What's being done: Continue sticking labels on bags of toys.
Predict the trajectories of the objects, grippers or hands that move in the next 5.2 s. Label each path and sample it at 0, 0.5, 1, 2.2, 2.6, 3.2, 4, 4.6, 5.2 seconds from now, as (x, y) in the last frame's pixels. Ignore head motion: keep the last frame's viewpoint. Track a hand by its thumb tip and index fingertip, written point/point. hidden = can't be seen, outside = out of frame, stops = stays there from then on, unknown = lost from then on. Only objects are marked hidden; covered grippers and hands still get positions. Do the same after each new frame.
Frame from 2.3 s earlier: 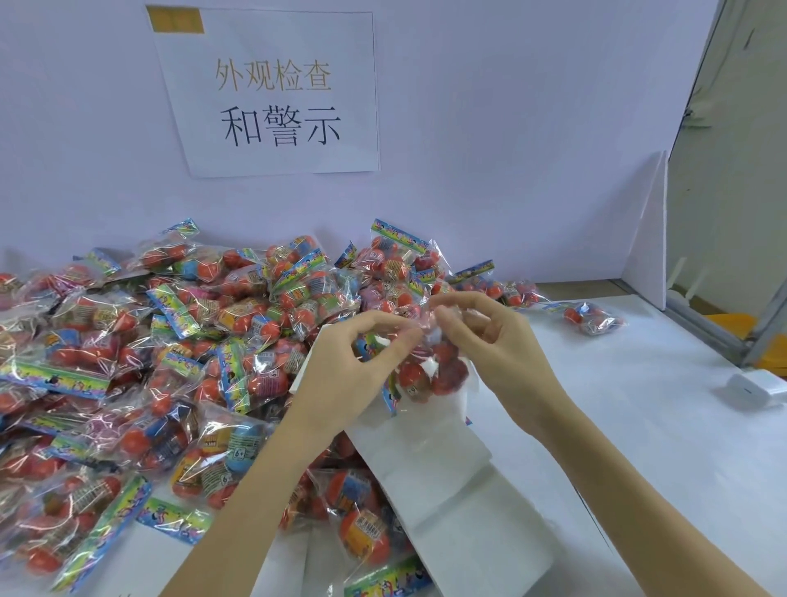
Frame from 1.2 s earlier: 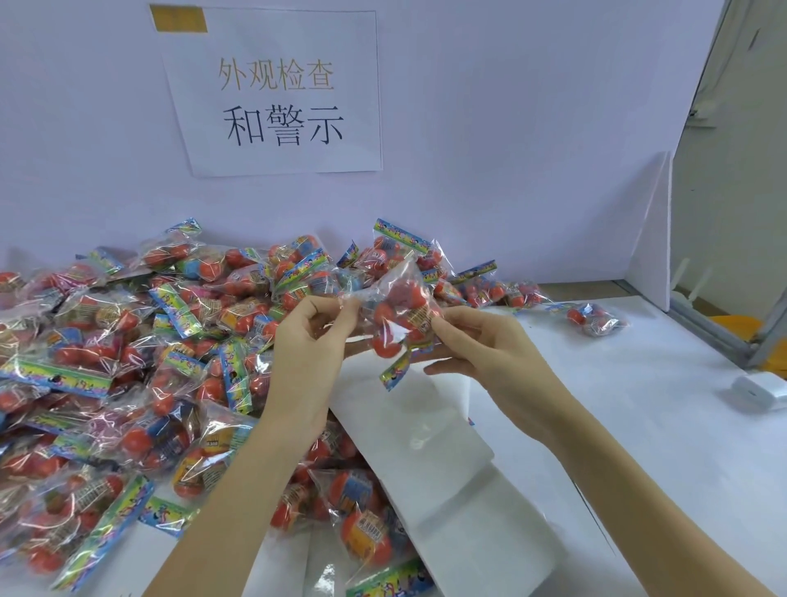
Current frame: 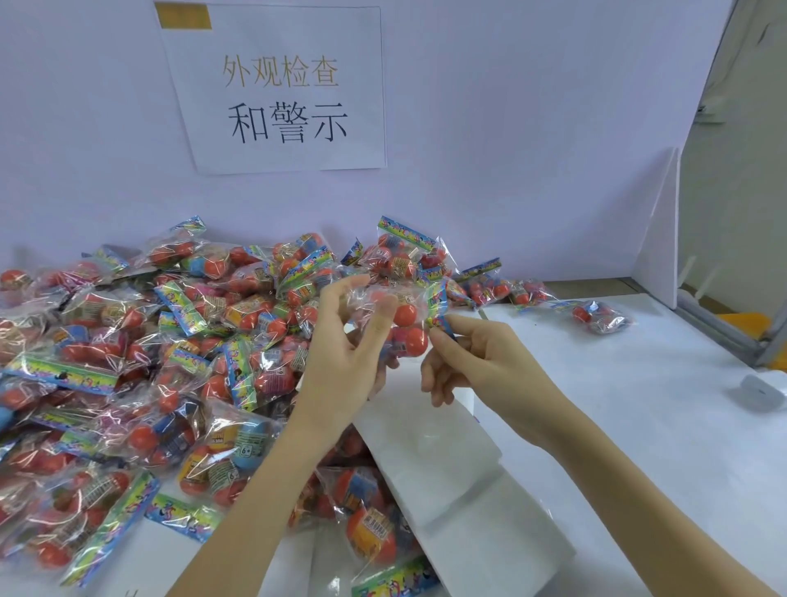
clear bag of red toy eggs: (396, 320) (406, 298) (429, 328) (367, 296) (402, 297) (391, 309) (383, 307) (393, 301) (389, 304)
long white strip of label backing paper: (449, 474) (449, 474) (449, 474) (449, 474) (447, 456) (444, 457) (449, 452) stops
left hand: (388, 298)/(374, 278) (398, 324)/(393, 279) (413, 319)/(397, 279) (355, 294)/(313, 230) (418, 339)/(425, 333) (417, 369)/(399, 355) (405, 327)/(396, 342) (404, 321)/(408, 356) (384, 322)/(399, 338)
right hand: (433, 331)/(432, 356) (456, 295)/(418, 316) (446, 358)/(431, 317) (425, 427)/(414, 329) (458, 329)/(464, 292) (467, 310)/(458, 289) (429, 332)/(425, 306) (447, 315)/(444, 310) (432, 328)/(425, 326)

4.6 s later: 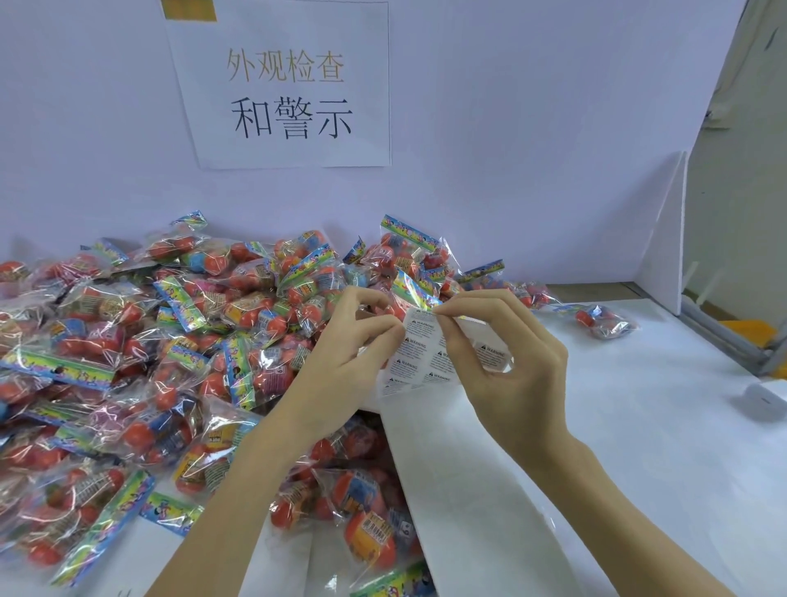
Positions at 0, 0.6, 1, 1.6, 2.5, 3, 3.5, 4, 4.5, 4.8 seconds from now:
clear bag of red toy eggs: (396, 302) (391, 305) (380, 316) (395, 292) (405, 304) (400, 298) (406, 344) (397, 342) (411, 321) (424, 350)
long white strip of label backing paper: (453, 455) (451, 456) (448, 458) (452, 473) stops
small white warning sticker: (421, 326) (406, 327) (417, 326) (432, 324) (423, 328) (420, 331) (439, 342) (425, 326) (443, 295) (418, 301)
left hand: (407, 323)/(411, 358) (386, 323)/(401, 340) (384, 312)/(402, 334) (377, 308)/(393, 273) (418, 327)/(405, 296) (421, 327)/(351, 248) (403, 307)/(394, 314) (382, 291)/(367, 317) (366, 288)/(363, 299) (424, 319)/(414, 316)
right hand: (451, 318)/(448, 312) (436, 330)/(428, 328) (461, 310)/(455, 306) (446, 320)/(444, 329) (437, 329)/(448, 323) (437, 330)/(437, 332) (446, 311)/(438, 327) (423, 335)/(410, 356) (436, 333)/(433, 299) (440, 330)/(431, 312)

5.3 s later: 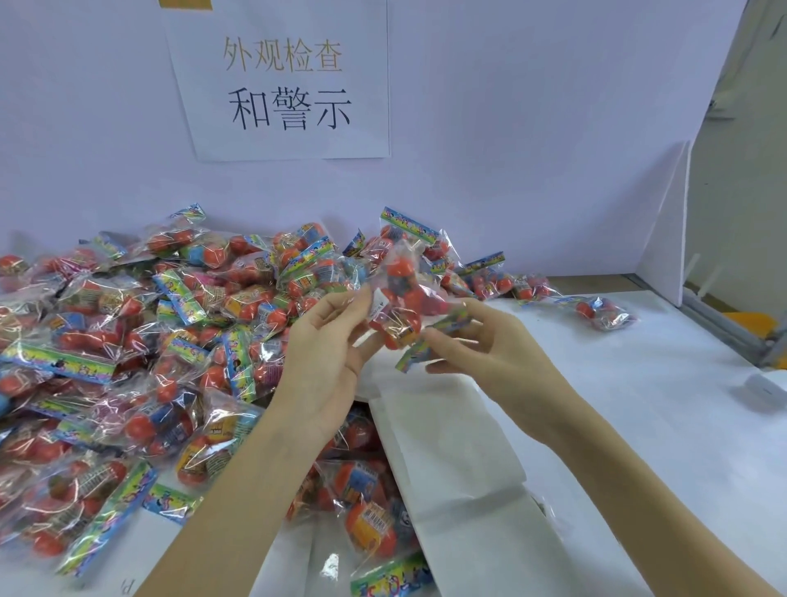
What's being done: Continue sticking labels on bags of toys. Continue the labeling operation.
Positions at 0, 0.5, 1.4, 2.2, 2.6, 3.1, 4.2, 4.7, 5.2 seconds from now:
clear bag of red toy eggs: (411, 305) (417, 330) (705, 142) hidden hidden hidden hidden hidden hidden
small white warning sticker: (378, 303) (388, 347) (764, 103) hidden hidden hidden hidden hidden hidden
clear bag of red toy eggs: (406, 234) (406, 234) (406, 234) (406, 234) (406, 234) (421, 258) (427, 323) (430, 335) (429, 282)
left hand: (374, 296)/(376, 301) (395, 296)/(393, 314) (311, 260)/(360, 288) (448, 424)/(453, 400) (453, 382)/(448, 400) (435, 346)/(436, 381) (378, 304)/(382, 288) (388, 288)/(404, 296) (399, 310)/(401, 313)
right hand: (430, 325)/(424, 315) (450, 291)/(436, 331) (620, 236)/(521, 202) (484, 293)/(468, 300) (453, 310)/(435, 304) (481, 292)/(463, 280) (453, 296)/(446, 305) (487, 278)/(448, 297) (467, 290)/(459, 283)

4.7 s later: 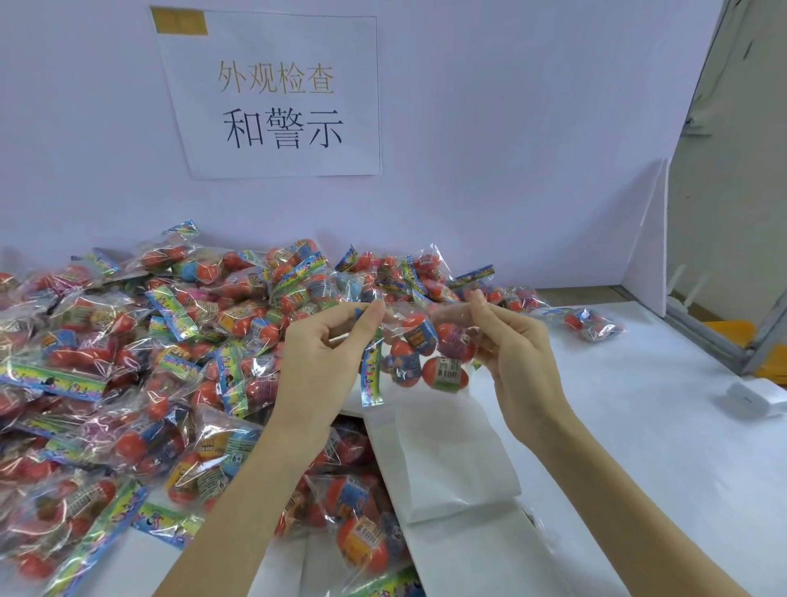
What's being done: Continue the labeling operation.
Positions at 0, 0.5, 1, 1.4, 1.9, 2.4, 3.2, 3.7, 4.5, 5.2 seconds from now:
clear bag of red toy eggs: (418, 351) (417, 299) (415, 303) (419, 396) (419, 369) (417, 340) (391, 324) (461, 319) (433, 317) (357, 305)
left hand: (378, 304)/(394, 312) (389, 325)/(392, 327) (377, 323)/(381, 319) (408, 324)/(419, 333) (390, 319)/(398, 325) (369, 317)/(378, 307) (339, 295)/(352, 299) (422, 342)/(427, 338) (416, 308)/(410, 304) (359, 324)/(389, 331)
right hand: (474, 293)/(436, 312) (455, 305)/(448, 297) (466, 299)/(443, 301) (445, 331)/(421, 336) (451, 311)/(451, 334) (429, 328)/(424, 326) (448, 311)/(459, 331) (446, 312)/(415, 325) (414, 343)/(431, 302) (428, 457)/(396, 370)

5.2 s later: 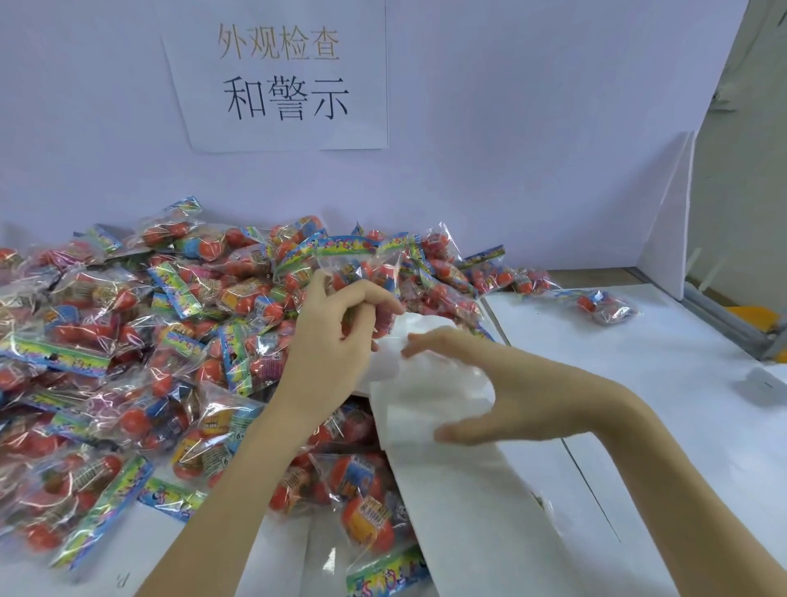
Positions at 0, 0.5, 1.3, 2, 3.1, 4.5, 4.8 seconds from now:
clear bag of red toy eggs: (363, 281) (368, 284) (378, 289) (379, 291) (391, 293) (392, 285) (384, 318)
small white warning sticker: hidden hidden (433, 326) (419, 310) (415, 334) stops
right hand: (435, 437)/(403, 350) (441, 346)/(440, 342) (441, 327)/(441, 321) (438, 316)/(434, 309) (427, 333)/(431, 289) (425, 326)/(423, 329) (426, 311)/(413, 321)

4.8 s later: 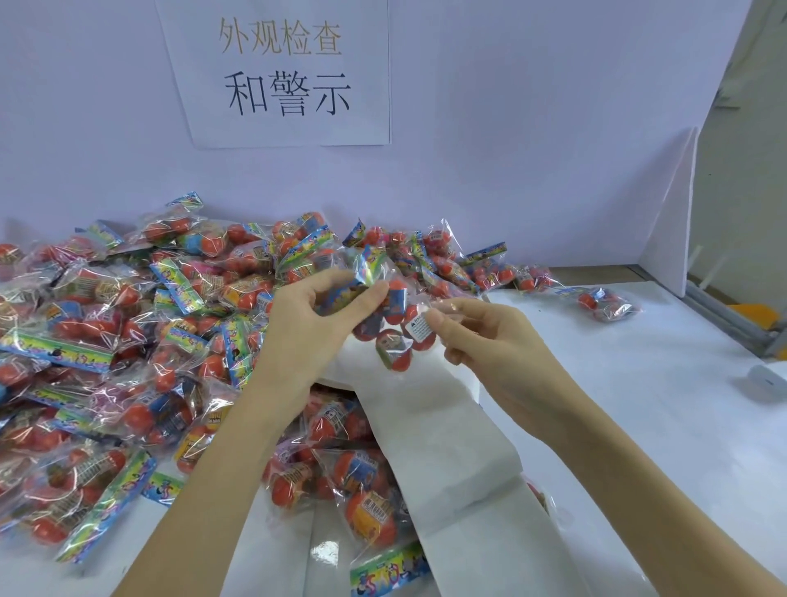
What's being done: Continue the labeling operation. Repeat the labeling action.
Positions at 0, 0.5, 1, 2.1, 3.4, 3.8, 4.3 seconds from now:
clear bag of red toy eggs: (387, 314) (402, 309) (447, 298) hidden hidden hidden hidden
small white warning sticker: (419, 327) (444, 315) hidden hidden hidden hidden hidden
clear bag of red toy eggs: (603, 303) (603, 303) (603, 303) hidden (408, 332) (392, 312) (415, 281)
left hand: (387, 283)/(375, 275) (333, 258)/(348, 275) (307, 260)/(336, 287) (366, 286)/(377, 300) (382, 276)/(390, 288) (350, 265)/(368, 301) (366, 282)/(377, 304)
right hand: (429, 308)/(416, 317) (435, 311)/(430, 330) (492, 295)/(479, 291) (564, 280)/(550, 253) (467, 283)/(462, 336) (420, 325)/(410, 336) (451, 303)/(447, 323)

